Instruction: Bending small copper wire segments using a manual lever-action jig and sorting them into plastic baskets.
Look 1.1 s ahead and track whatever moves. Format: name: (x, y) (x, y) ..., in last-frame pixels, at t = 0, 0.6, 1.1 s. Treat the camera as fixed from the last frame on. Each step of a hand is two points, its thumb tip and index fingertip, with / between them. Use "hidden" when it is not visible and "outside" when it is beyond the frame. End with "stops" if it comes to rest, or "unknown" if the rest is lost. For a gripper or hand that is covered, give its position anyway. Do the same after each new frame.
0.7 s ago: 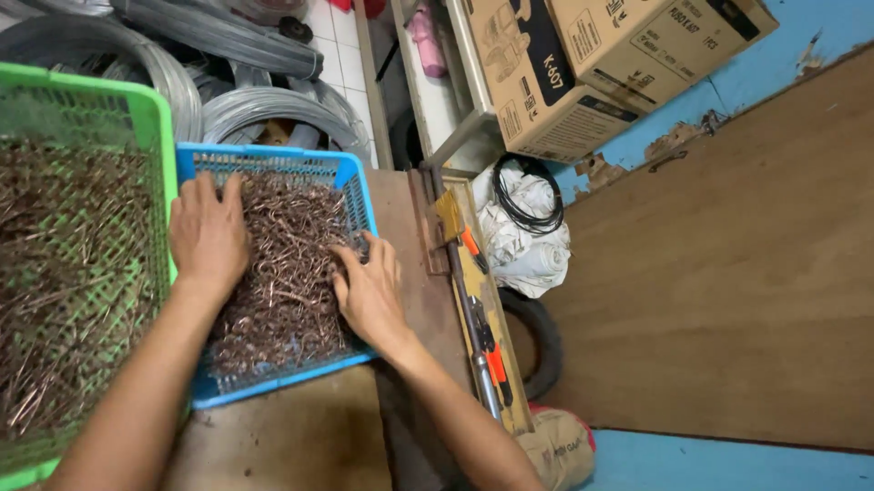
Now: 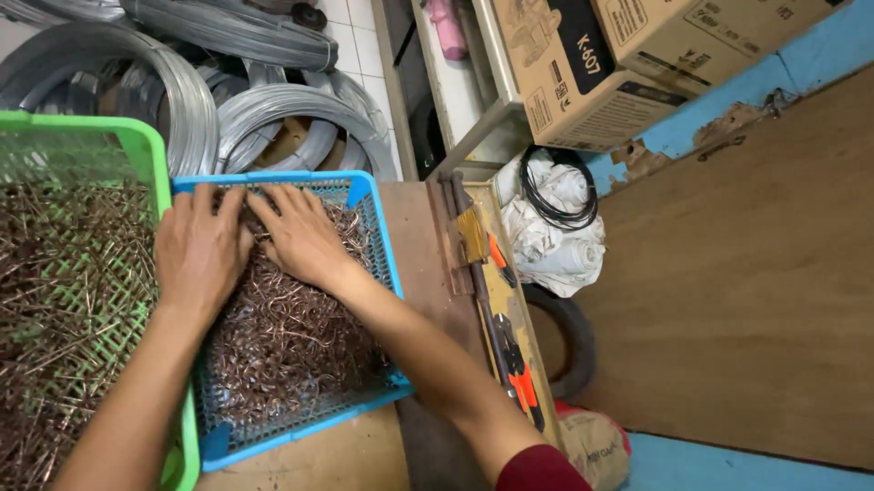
left hand: (236, 225)/(232, 186) (239, 227)/(232, 206) (260, 210)/(260, 184)
right hand: (268, 243)/(251, 190) (320, 213)/(325, 205) (319, 212)/(311, 180)

